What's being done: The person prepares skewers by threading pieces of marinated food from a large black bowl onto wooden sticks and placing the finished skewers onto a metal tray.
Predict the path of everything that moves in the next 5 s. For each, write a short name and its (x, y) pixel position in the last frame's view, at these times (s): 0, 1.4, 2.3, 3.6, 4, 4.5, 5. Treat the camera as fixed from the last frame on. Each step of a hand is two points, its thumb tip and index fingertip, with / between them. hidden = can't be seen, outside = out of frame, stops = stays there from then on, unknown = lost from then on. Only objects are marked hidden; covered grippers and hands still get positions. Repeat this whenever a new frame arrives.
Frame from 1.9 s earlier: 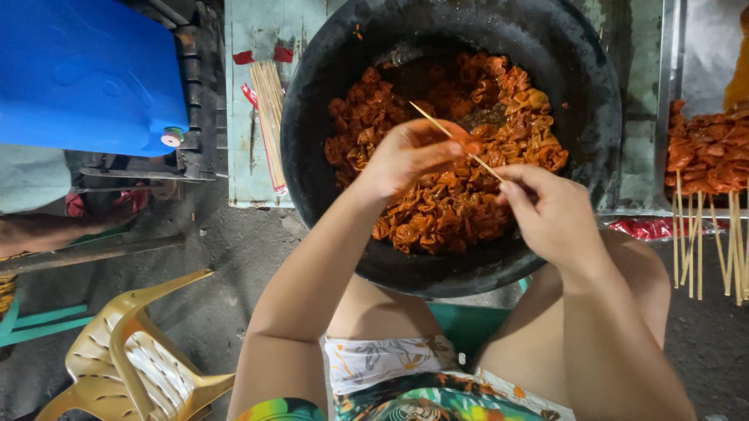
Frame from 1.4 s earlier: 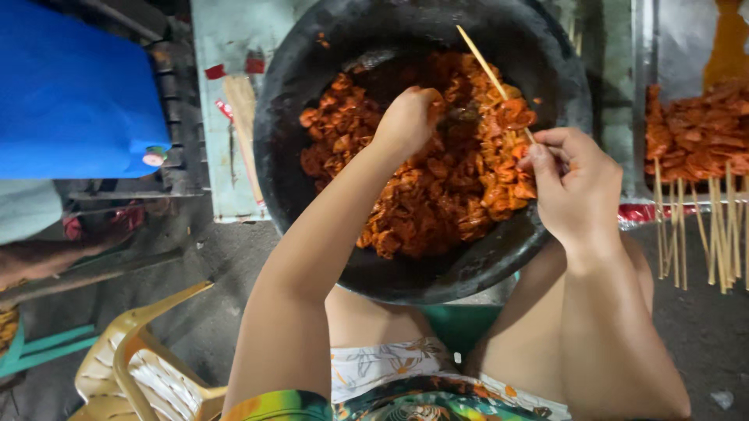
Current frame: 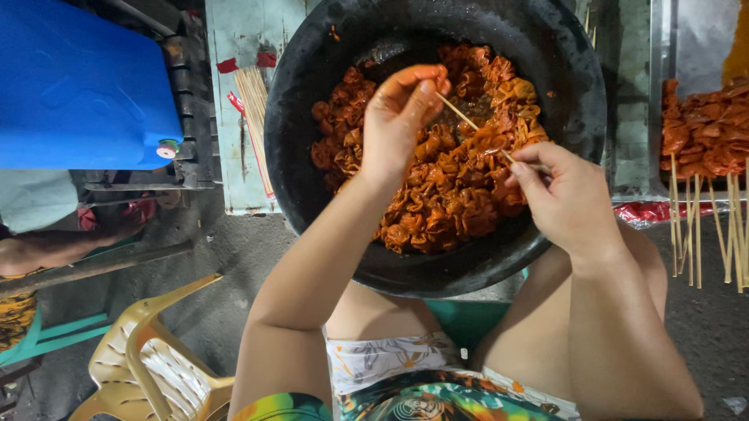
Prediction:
wooden skewer: (489, 139) (485, 137) (477, 145) (475, 147) (475, 143) (496, 121) (495, 123)
marinated food piece: (490, 140) (487, 137) (478, 144) (478, 147) (481, 145) (507, 132) (505, 132)
marinated food piece: (435, 84) (407, 105) (422, 106) (422, 103) (449, 118) (479, 105) (478, 109)
left hand: (431, 86)/(436, 75) (395, 92)/(403, 86) (418, 105)/(422, 88) (411, 97)/(423, 87) (442, 118)/(450, 98) (405, 119)/(406, 109) (392, 94)/(401, 81)

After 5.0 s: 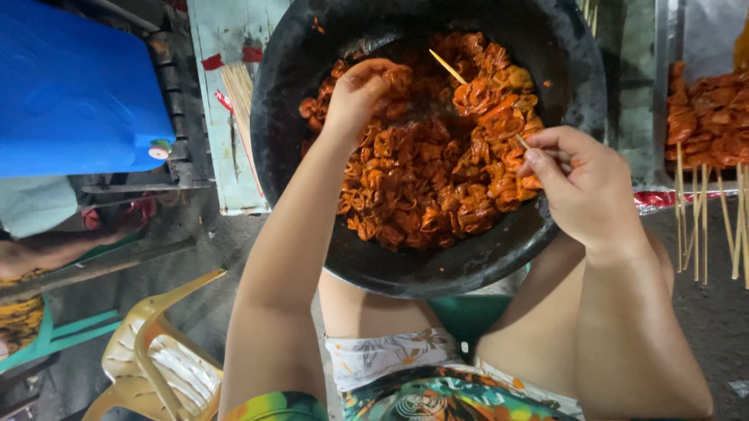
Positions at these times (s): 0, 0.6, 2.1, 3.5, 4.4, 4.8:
wooden skewer: (493, 112) (497, 113) (509, 103) (500, 116) (499, 112) (493, 123)
marinated food piece: (503, 122) (507, 123) (517, 116) (509, 124) (510, 123) (502, 131)
marinated food piece: (475, 97) (480, 96) (495, 85) (481, 101) (480, 97) (471, 109)
left hand: (387, 80)/(396, 66) (405, 106)/(404, 89) (411, 126)/(417, 109) (412, 106)/(401, 93) (411, 136)/(415, 121) (404, 87)/(415, 77)

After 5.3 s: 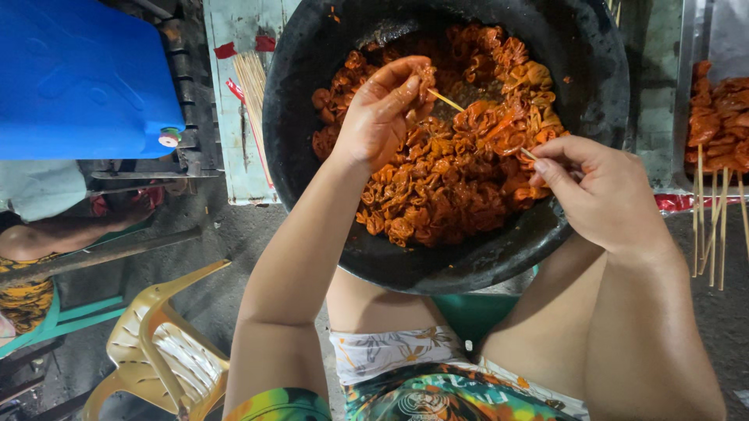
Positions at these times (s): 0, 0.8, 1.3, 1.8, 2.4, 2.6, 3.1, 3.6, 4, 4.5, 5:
wooden skewer: (493, 130) (485, 126) (480, 126) (480, 126) (480, 119) (474, 117) (471, 122) (473, 116) stops
marinated food piece: (504, 136) (495, 133) (492, 134) (492, 134) (492, 129) (487, 130) hidden hidden hidden hidden hidden
marinated food piece: (475, 118) (467, 112) (465, 115) (465, 117) (464, 104) (456, 100) hidden hidden hidden hidden hidden
marinated food piece: (420, 89) (434, 83) (427, 84) (434, 88) (434, 75) (425, 70) (421, 67) (426, 71) (430, 74) (431, 66) (432, 66)
left hand: (412, 81)/(419, 65) (411, 96)/(417, 81) (398, 76)/(405, 65) (420, 79)/(432, 71) (422, 94)/(413, 49) (459, 108)/(471, 74) (459, 79)/(478, 96) (446, 76)/(471, 61) (444, 80)/(458, 67) (473, 107)/(466, 74) (484, 111)/(474, 86)
right hand: (543, 163)/(538, 151) (528, 161)/(525, 153) (523, 162)/(520, 152) (525, 163)/(522, 150) (519, 162)/(515, 152) (510, 162)/(507, 158) (500, 166)/(499, 159) (513, 163)/(511, 155) (513, 160)/(513, 153) stops

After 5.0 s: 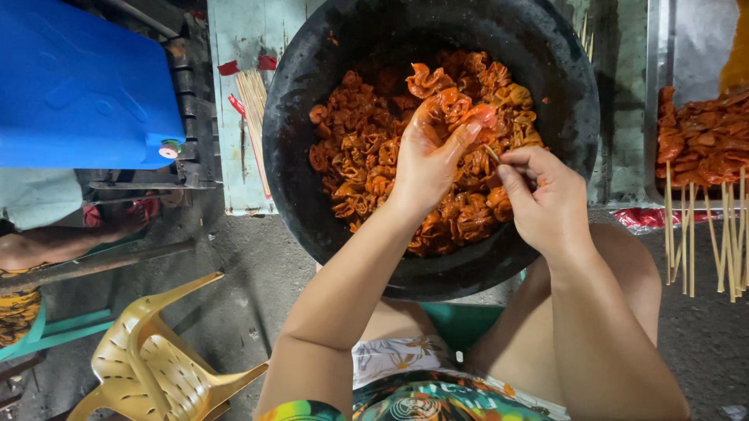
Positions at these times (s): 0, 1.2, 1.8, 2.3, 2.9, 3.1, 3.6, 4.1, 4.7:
wooden skewer: (469, 129) (461, 172) (430, 231) (429, 230) (437, 234) (437, 232) (481, 219) outside outside
marinated food piece: (427, 81) (427, 125) hidden hidden hidden hidden hidden hidden hidden
left hand: (476, 124)/(467, 100) (396, 231)/(384, 206) (407, 214)/(415, 202) (403, 209)/(408, 196) (441, 245)/(442, 212) (439, 241)/(442, 206) (406, 201)/(408, 163) (406, 196)/(405, 168) (405, 199)/(406, 171)
right hand: (504, 168)/(505, 160) (495, 219)/(485, 214) (466, 265)/(460, 257) (475, 275)/(464, 263) (477, 279)/(468, 273) (477, 279)/(467, 272) (523, 284)/(528, 269) outside outside

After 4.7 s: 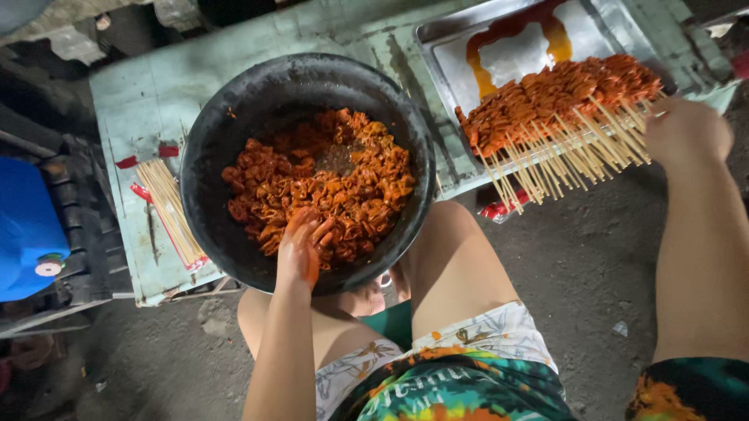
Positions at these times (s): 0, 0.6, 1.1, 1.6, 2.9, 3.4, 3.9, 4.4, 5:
wooden skewer: hidden hidden hidden (433, 121) (403, 94) (398, 95) (398, 103) (384, 94) (384, 95)
left hand: (311, 224)/(306, 207) (315, 230)/(308, 213) (321, 229)/(313, 210) (322, 231)/(316, 213) (332, 216)/(330, 202) (299, 167)/(293, 150) (319, 207)/(309, 209) (324, 171)/(320, 159) (309, 187)/(309, 181)
right hand: (651, 114)/(656, 109) (435, 128)/(427, 135) (442, 131)/(424, 130) (438, 148)/(442, 145) (408, 122)/(407, 120) (401, 112)/(403, 111) (401, 112)/(402, 111) (387, 103)/(388, 103) (387, 101)/(387, 101)

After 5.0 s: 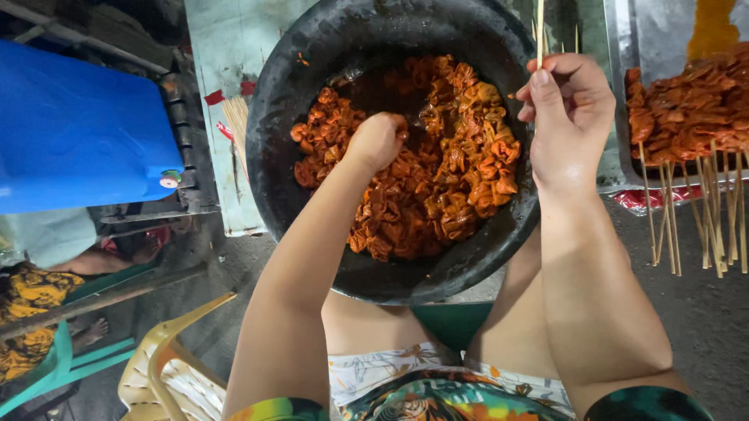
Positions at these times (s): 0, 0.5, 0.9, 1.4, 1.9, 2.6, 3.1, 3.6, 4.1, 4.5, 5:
wooden skewer: (540, 53) (447, 87) (420, 132) (413, 138) (412, 140) (406, 141) (411, 142) (410, 119) (448, 104) (443, 104) (440, 104)
marinated food piece: hidden (379, 99) (334, 106) (329, 109) (343, 113) (342, 111) (348, 109) (424, 125) (460, 111) (451, 111) (448, 111)
left hand: (401, 137)/(403, 129) (360, 106)/(372, 88) (322, 103)/(326, 93) (317, 102)/(323, 97) (343, 109)/(335, 102) (329, 113)/(331, 108) (326, 99)/(335, 95) (399, 121)/(409, 108) (421, 116)/(424, 108) (396, 116)/(389, 111) (390, 135)/(380, 125)
right hand: (541, 64)/(542, 63) (496, 131)/(485, 109) (472, 158)/(461, 141) (470, 161)/(459, 145) (462, 162)/(449, 144) (449, 163)/(439, 149) (450, 163)/(442, 148) (459, 151)/(452, 138) (489, 139)/(483, 126) (481, 137)/(476, 126) (481, 137)/(475, 123)

